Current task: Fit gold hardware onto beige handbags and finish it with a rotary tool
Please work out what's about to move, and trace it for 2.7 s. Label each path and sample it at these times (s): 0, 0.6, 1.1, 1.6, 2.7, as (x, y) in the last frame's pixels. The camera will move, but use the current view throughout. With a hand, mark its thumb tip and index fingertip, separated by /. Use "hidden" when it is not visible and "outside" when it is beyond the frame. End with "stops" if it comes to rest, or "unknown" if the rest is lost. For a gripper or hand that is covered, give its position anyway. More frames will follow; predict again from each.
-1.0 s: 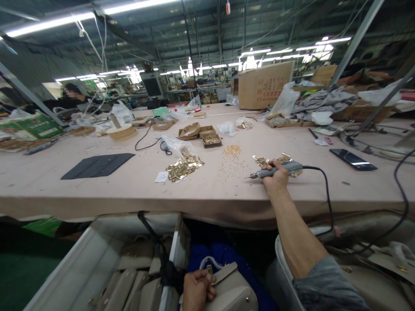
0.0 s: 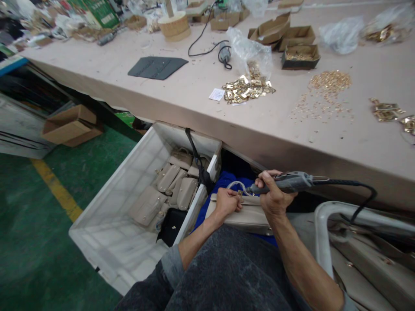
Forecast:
grey corded rotary tool: (280, 183) (273, 184) (271, 184) (267, 184) (308, 183)
right hand: (265, 172)/(267, 176) (258, 173)/(260, 177) (255, 173)/(257, 177) (247, 177)/(249, 182) (282, 176)/(284, 178)

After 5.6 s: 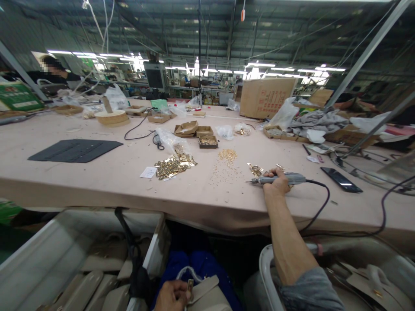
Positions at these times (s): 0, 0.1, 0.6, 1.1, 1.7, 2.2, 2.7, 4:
beige handbag with top handle: (207, 297) (207, 298) (207, 299) (208, 301) outside outside outside outside
grey corded rotary tool: (279, 179) (279, 179) (279, 180) (279, 179) (260, 214) (218, 262) (209, 265) (196, 284)
small gold clasp plate: (190, 284) (190, 284) (190, 284) (190, 284) (186, 286) (183, 293) (184, 290) hidden
left hand: (191, 294)/(192, 294) (190, 294)/(192, 294) (189, 295)/(191, 296) (190, 294)/(191, 294) (182, 285)/(183, 285) (190, 287)/(187, 291) (189, 288)/(186, 290) (191, 294)/(185, 305)
right hand: (276, 167)/(280, 172) (276, 166)/(280, 172) (275, 167)/(279, 173) (276, 167)/(280, 173) (263, 201)/(267, 210) (195, 260)/(200, 264) (186, 264)/(190, 268) outside

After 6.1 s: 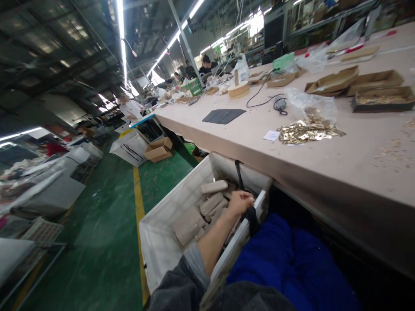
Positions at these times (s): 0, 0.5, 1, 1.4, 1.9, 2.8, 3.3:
left hand: (257, 200)/(253, 199) (305, 256)/(297, 256) (302, 252)/(298, 249) (304, 254)/(301, 249) (306, 256)/(305, 251) (320, 269)/(317, 264) (338, 243)/(363, 272)

